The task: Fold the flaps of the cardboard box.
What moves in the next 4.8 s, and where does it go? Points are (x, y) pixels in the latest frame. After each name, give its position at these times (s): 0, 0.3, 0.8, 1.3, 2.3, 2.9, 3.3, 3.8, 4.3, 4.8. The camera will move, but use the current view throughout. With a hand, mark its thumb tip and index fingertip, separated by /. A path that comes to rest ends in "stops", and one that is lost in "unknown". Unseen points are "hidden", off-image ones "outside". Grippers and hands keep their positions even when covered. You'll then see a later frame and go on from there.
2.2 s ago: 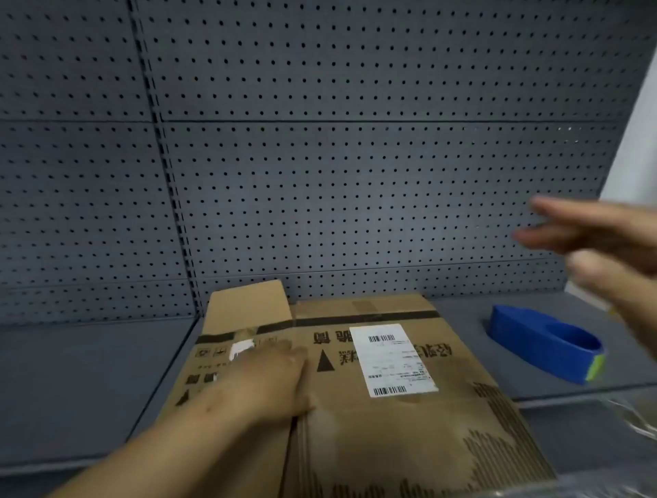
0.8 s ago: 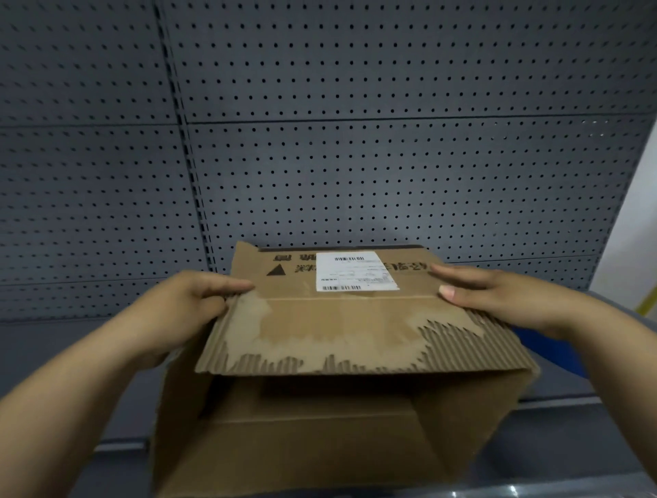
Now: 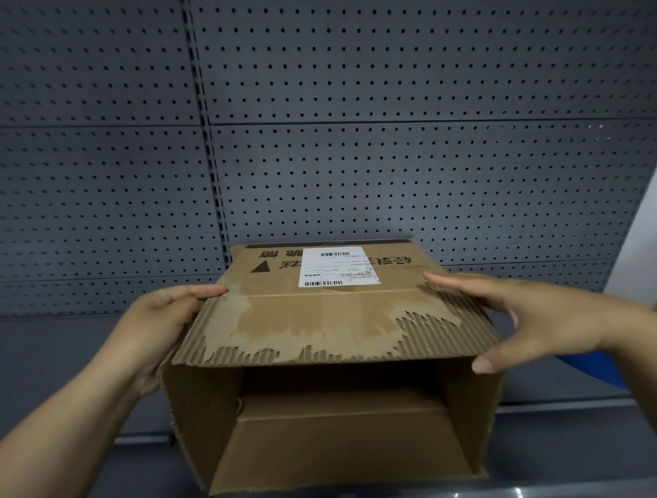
brown cardboard box: (334, 365) (339, 361) (345, 351) (345, 351) (340, 348) (345, 348) (343, 333) (333, 325) (333, 322) (339, 326)
blue tape dispenser: (595, 367) (595, 367) (595, 367) (595, 367) (595, 367) (595, 367) (595, 367) (595, 367) (595, 367) (597, 338)
left hand: (202, 297)/(230, 290) (216, 315)/(233, 279) (267, 300)/(199, 235) (271, 306)/(193, 236) (262, 339)/(248, 289) (266, 340)/(250, 291) (269, 344)/(252, 295) (369, 391)/(375, 296) (388, 370)/(378, 294) (382, 369)/(365, 310)
right hand: (480, 378)/(423, 272) (497, 257)/(441, 254) (471, 234)/(449, 256) (432, 325)/(492, 220) (427, 335)/(439, 279) (403, 476)/(374, 353) (390, 385)/(401, 272) (390, 377)/(398, 274) (489, 291)/(497, 256) (569, 347)/(570, 310)

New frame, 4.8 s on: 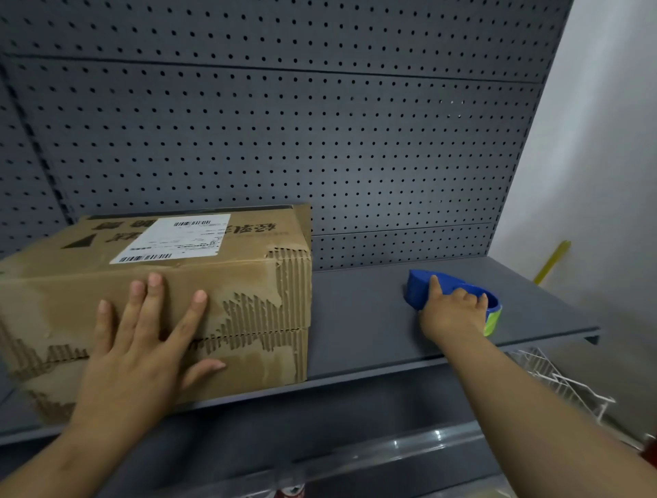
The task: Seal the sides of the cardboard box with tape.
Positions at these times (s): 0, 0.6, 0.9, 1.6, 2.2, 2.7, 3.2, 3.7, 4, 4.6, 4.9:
brown cardboard box: (164, 306) (161, 317) (143, 321) (35, 346) (1, 351) (58, 333) (18, 340) outside outside stops
blue tape dispenser: (452, 298) (425, 254) (366, 208) (148, 308) (50, 397) (66, 380) (86, 370) (108, 369) (86, 377) (97, 377) (82, 384)
left hand: (221, 349)/(194, 286) (221, 345)/(196, 294) (213, 343)/(206, 294) (143, 362)/(142, 311) (131, 371)/(91, 307) (129, 354)/(148, 313) (89, 365)/(100, 309) (13, 374)/(31, 329) outside (47, 355)/(53, 349) (38, 360)/(30, 368)
right hand: (433, 308)/(439, 273) (411, 261)/(421, 223) (356, 230)/(378, 173) (178, 339)/(185, 275) (97, 434)/(97, 346) (99, 413)/(112, 334) (100, 407)/(121, 333) (133, 412)/(120, 348) (113, 413)/(108, 350) (125, 417)/(111, 359) (104, 427)/(106, 371)

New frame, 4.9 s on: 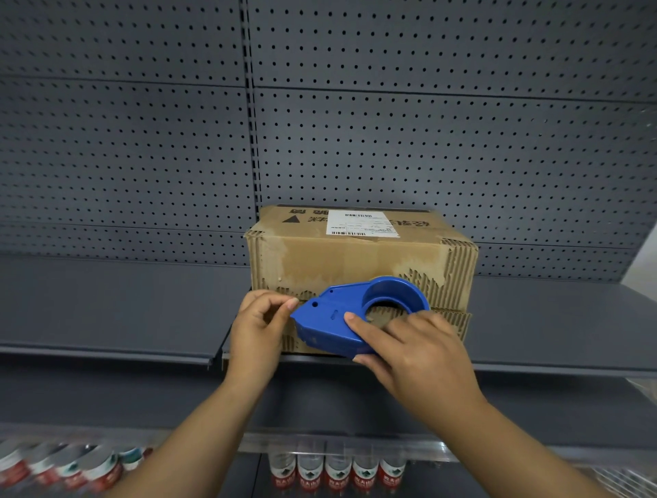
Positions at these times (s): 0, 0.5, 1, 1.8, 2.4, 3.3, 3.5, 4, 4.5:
blue tape dispenser: (358, 315) (353, 315) (356, 314) (345, 310) (345, 312) (351, 305) (355, 309) (362, 313) (364, 316)
left hand: (292, 300)/(298, 303) (290, 306)/(292, 305) (292, 306)/(298, 304) (281, 301)/(289, 300) (278, 298)/(284, 299) (279, 292)/(283, 297) (282, 296)/(287, 300) (287, 300)/(292, 301) (293, 298)/(293, 300)
right hand: (360, 350)/(353, 313) (356, 351)/(347, 314) (352, 358)/(346, 313) (362, 341)/(340, 328) (381, 348)/(333, 308) (380, 352)/(342, 302) (384, 356)/(345, 304) (390, 357)/(352, 306) (393, 359)/(356, 308)

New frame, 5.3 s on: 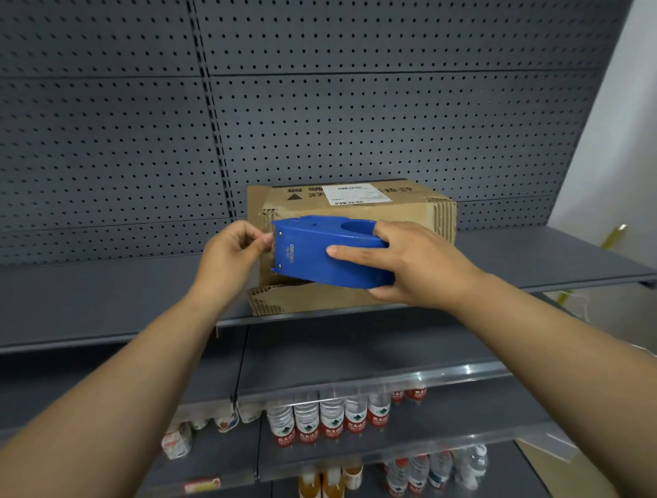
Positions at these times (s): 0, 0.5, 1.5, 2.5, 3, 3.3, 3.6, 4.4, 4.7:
brown cardboard box: (351, 244) (351, 244) (351, 244) (356, 244) (357, 241) (359, 242) (358, 240) (355, 239) (364, 233)
blue tape dispenser: (339, 251) (383, 274) (430, 292) (387, 260) (389, 260) (390, 259) (390, 258) (378, 266) (376, 265)
left hand: (270, 234)/(267, 244) (290, 249)/(286, 262) (332, 314)/(325, 283) (301, 286)/(301, 247) (309, 279)/(306, 234) (310, 285)/(321, 214) (302, 287)/(312, 214) (296, 280)/(302, 226) (297, 275)/(295, 254)
right hand: (369, 279)/(334, 239) (419, 310)/(384, 264) (458, 331)/(431, 285) (413, 290)/(385, 254) (413, 291)/(386, 250) (415, 289)/(387, 248) (414, 286)/(387, 245) (409, 306)/(374, 266) (407, 304)/(373, 264)

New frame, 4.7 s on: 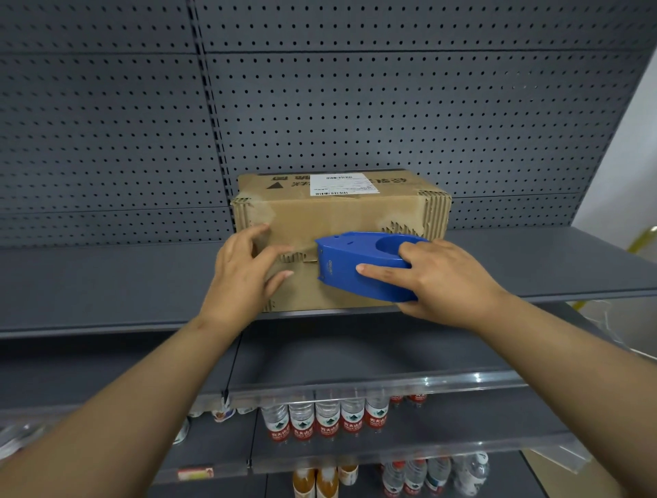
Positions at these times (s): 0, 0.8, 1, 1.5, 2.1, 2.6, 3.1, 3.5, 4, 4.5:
blue tape dispenser: (373, 266) (354, 266) (352, 264) (339, 262) (344, 264) (349, 263) (353, 262) (357, 260) (352, 261) (340, 264)
left hand: (287, 273)/(286, 250) (268, 257)/(266, 262) (263, 255)/(262, 261) (249, 252)/(250, 258) (263, 249)/(259, 252) (276, 262)/(259, 250) (282, 261)/(265, 242) (293, 256)/(266, 231) (277, 259)/(256, 234) (257, 259)/(242, 235)
right hand: (405, 311)/(369, 265) (384, 305)/(348, 260) (379, 303)/(344, 256) (366, 298)/(331, 253) (372, 301)/(337, 256) (376, 300)/(343, 253) (383, 302)/(348, 256) (387, 298)/(354, 253) (381, 296)/(346, 251) (371, 301)/(336, 257)

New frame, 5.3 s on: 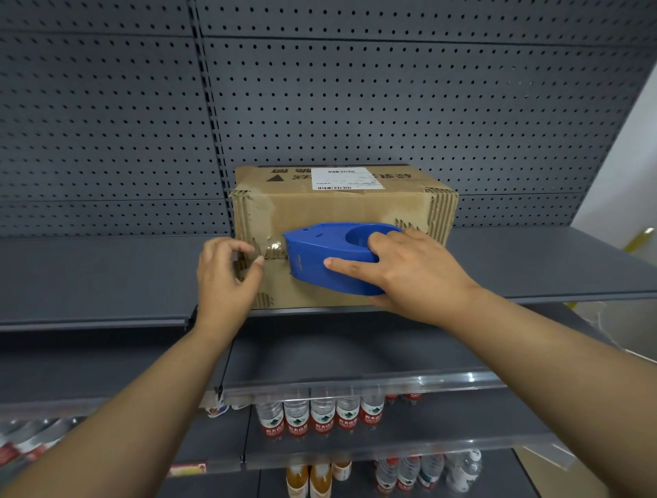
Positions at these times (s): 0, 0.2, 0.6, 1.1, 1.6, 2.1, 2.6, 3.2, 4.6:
left hand: (260, 259)/(253, 251) (249, 253)/(250, 258) (247, 253)/(247, 256) (262, 265)/(247, 247) (264, 245)/(247, 242) (261, 252)/(245, 243) (267, 249)/(250, 242) (253, 249)/(245, 242) (258, 239)/(265, 219)

